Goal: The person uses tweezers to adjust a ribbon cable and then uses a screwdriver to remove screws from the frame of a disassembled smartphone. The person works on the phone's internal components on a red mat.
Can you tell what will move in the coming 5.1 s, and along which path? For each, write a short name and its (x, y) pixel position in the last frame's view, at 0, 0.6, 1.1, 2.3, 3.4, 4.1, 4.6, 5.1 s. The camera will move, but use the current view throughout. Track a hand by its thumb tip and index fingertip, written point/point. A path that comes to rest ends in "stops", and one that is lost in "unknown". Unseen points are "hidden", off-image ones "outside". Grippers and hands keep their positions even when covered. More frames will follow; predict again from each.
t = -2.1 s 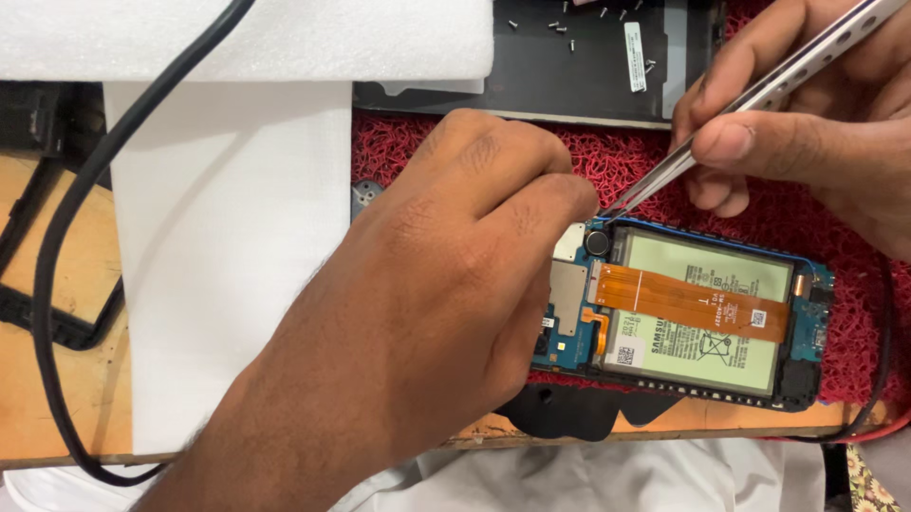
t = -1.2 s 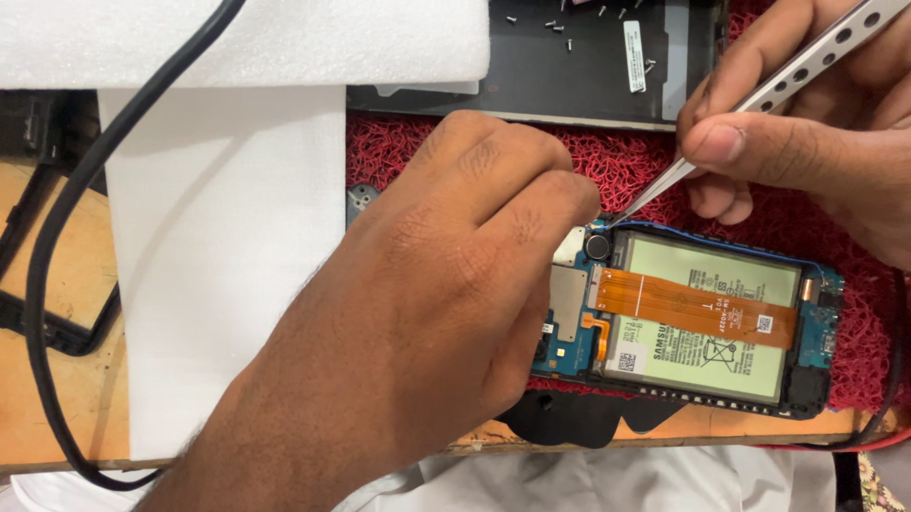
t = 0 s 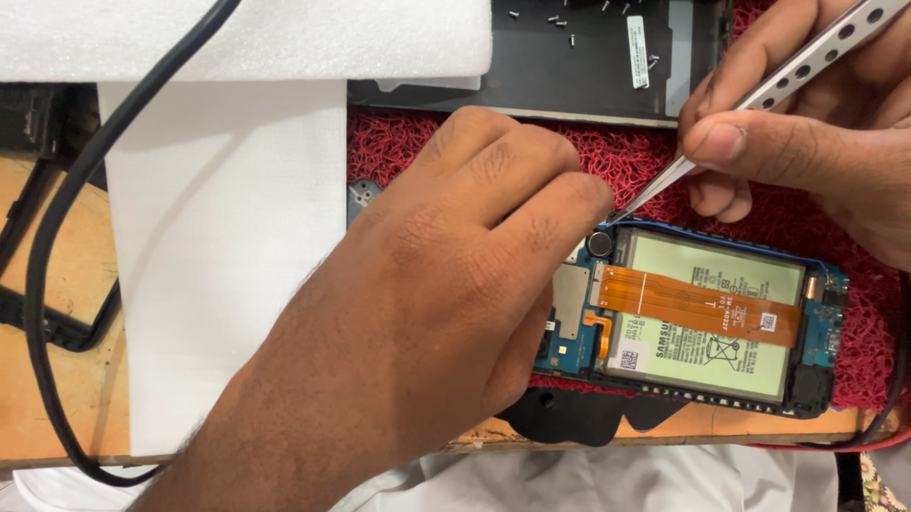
metal tweezers: (752, 105) (752, 105) (759, 99) (834, 77) (729, 253) (700, 243) (641, 259) (852, 151)
left hand: (538, 274)/(600, 214) (534, 265)/(594, 210) (555, 282)/(597, 234) (563, 259)/(619, 207) (532, 236)/(605, 222) (503, 185)/(559, 206) (490, 198)/(558, 218) (510, 205)/(550, 212)
right hand: (707, 123)/(719, 110) (708, 126)/(722, 107) (700, 123)/(716, 109) (755, 115)/(754, 110) (661, 261)/(633, 215) (687, 249)/(622, 210) (655, 265)/(608, 214) (751, 150)/(751, 120)

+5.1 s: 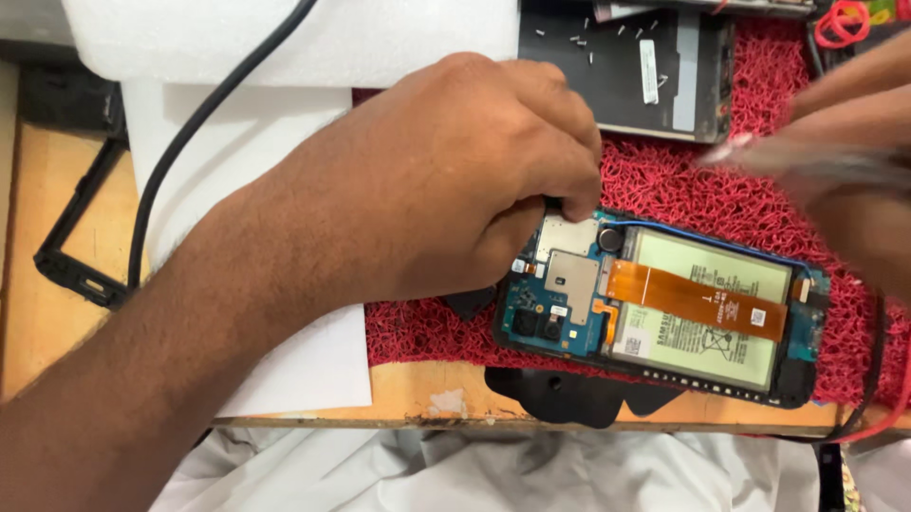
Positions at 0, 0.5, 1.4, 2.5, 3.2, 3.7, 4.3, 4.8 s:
metal tweezers: (833, 164) (802, 212) (762, 275) outside (824, 123) (814, 132) (823, 174) (830, 157)
left hand: (535, 198)/(570, 206) (570, 222)/(643, 192) (577, 268)/(606, 207) (572, 260)/(568, 239) (518, 267)/(535, 248) (523, 265)/(537, 250) (518, 267)/(532, 252) (537, 260)/(541, 232)
right hand: (746, 160)/(746, 134) outside (796, 282)/(706, 240) outside (737, 154)/(760, 129) (733, 153)/(760, 132) (705, 194)/(756, 153) (719, 177)/(767, 148)

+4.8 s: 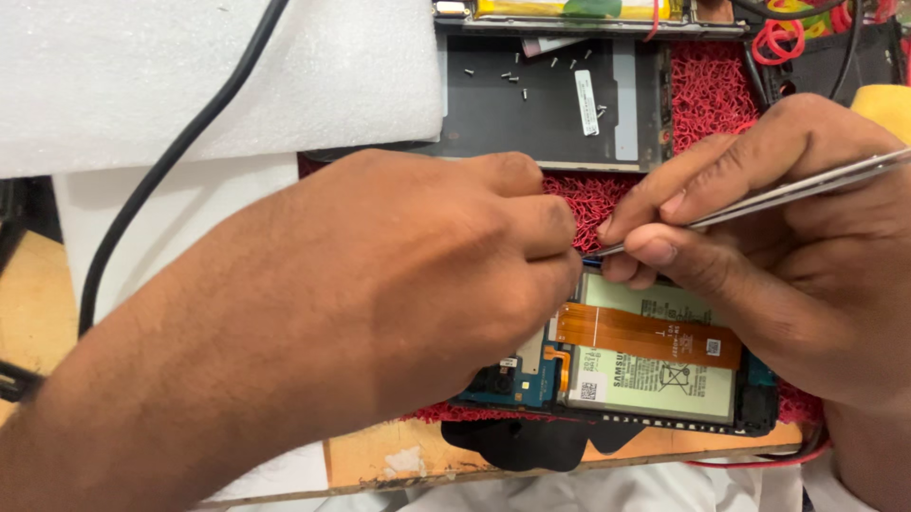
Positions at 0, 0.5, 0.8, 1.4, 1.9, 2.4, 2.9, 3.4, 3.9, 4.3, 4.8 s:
metal tweezers: (762, 202) outside outside outside outside outside outside outside (795, 178) (769, 184) (766, 189)
left hand: (478, 316)/(480, 287) (511, 319)/(507, 302) (567, 329)/(556, 282) (593, 327)/(572, 279) (587, 330)/(567, 279) (594, 323)/(573, 276) (592, 314)/(578, 276) (580, 303)/(557, 274) (495, 289)/(499, 294) (497, 287)/(505, 287) (523, 291)/(525, 282)
right hand: (656, 221)/(699, 192) (891, 198)/outside (882, 266)/outside (864, 267)/outside (869, 265)/outside (848, 270)/(909, 249) (847, 262)/outside (848, 241)/(868, 209) (656, 217)/(695, 192) (657, 220)/(702, 191) (656, 211)/(706, 185)

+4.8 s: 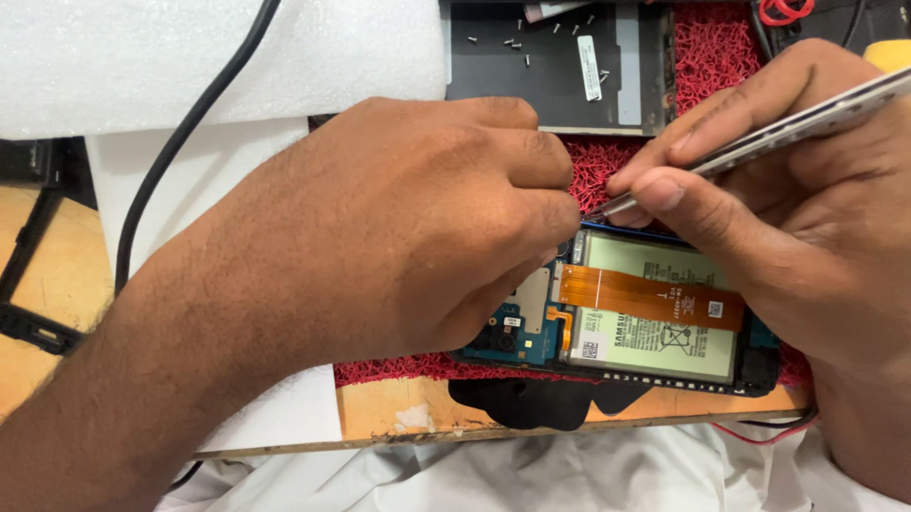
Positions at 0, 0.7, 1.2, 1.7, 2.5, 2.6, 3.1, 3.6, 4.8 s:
metal tweezers: (762, 139) (758, 140) (755, 145) (758, 152) (799, 146) (801, 144) (814, 148) (801, 153) (799, 168)
left hand: (524, 248)/(526, 239) (515, 255)/(513, 247) (495, 258)/(478, 256) (481, 261)/(483, 257) (489, 255)/(488, 251) (491, 257)/(494, 252) (498, 257)/(506, 252) (508, 254)/(516, 249) (518, 270)/(514, 245)
right hand: (654, 167)/(703, 139) (652, 170)/(701, 142) (634, 175)/(687, 146) (629, 180)/(667, 159) (673, 177)/(728, 158) (677, 179)/(733, 160) (681, 188)/(735, 160) (661, 191)/(706, 169) (641, 212)/(684, 192)

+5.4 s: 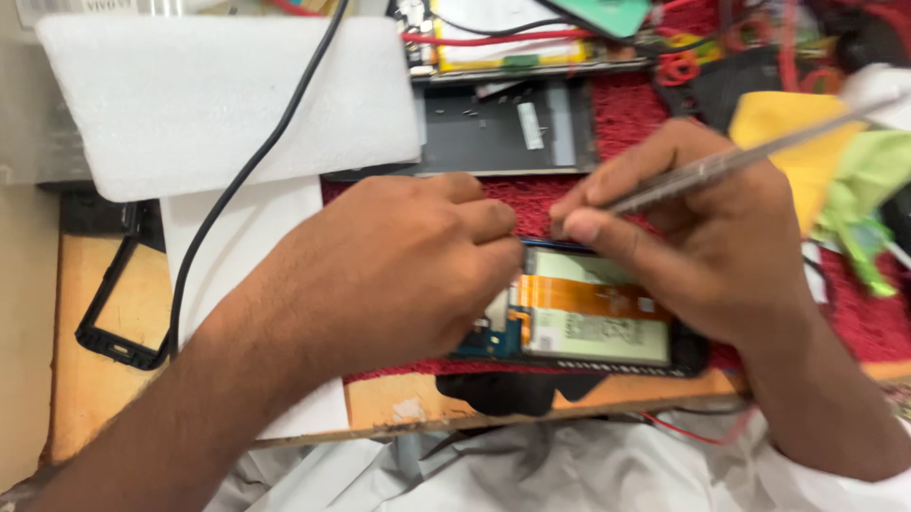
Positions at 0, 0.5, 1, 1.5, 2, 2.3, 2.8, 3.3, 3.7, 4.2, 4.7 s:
metal tweezers: (733, 162) (852, 305) outside outside stops
small black plastic speaker cover: hidden hidden hidden (374, 306) (374, 306) (374, 306) (374, 306) (374, 306) (374, 306) (449, 349) (613, 444)
left hand: (472, 285)/(475, 271) (531, 328)/(492, 310) (596, 337)/(536, 303) (625, 413)/(541, 307) (745, 497)/(696, 336) (731, 477)/(714, 333) (706, 471)/(693, 338) (700, 454)/(689, 312) (689, 455)/(673, 308) (689, 440)/(672, 307) (775, 394)/(695, 324)

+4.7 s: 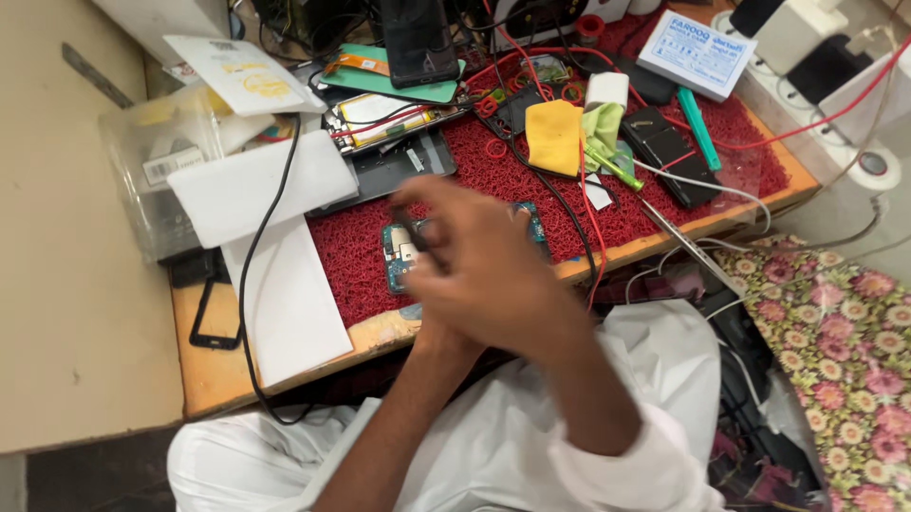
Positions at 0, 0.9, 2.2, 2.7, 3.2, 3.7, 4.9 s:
small black plastic speaker cover: (420, 239) (535, 231) (529, 235) (529, 232) (529, 231) (532, 229) (510, 236)
left hand: (524, 229)/(512, 224) (541, 271)/(504, 214) (531, 269)/(498, 213) (529, 268)/(497, 213) (529, 271)/(520, 234) (527, 269)/(526, 242) (511, 290)/(508, 266)
right hand: (423, 260)/(406, 200) (545, 230)/(544, 203) (544, 273)/(525, 219) (544, 268)/(526, 220) (542, 271)/(530, 223) (545, 268)/(535, 219) (418, 143)/(403, 126)

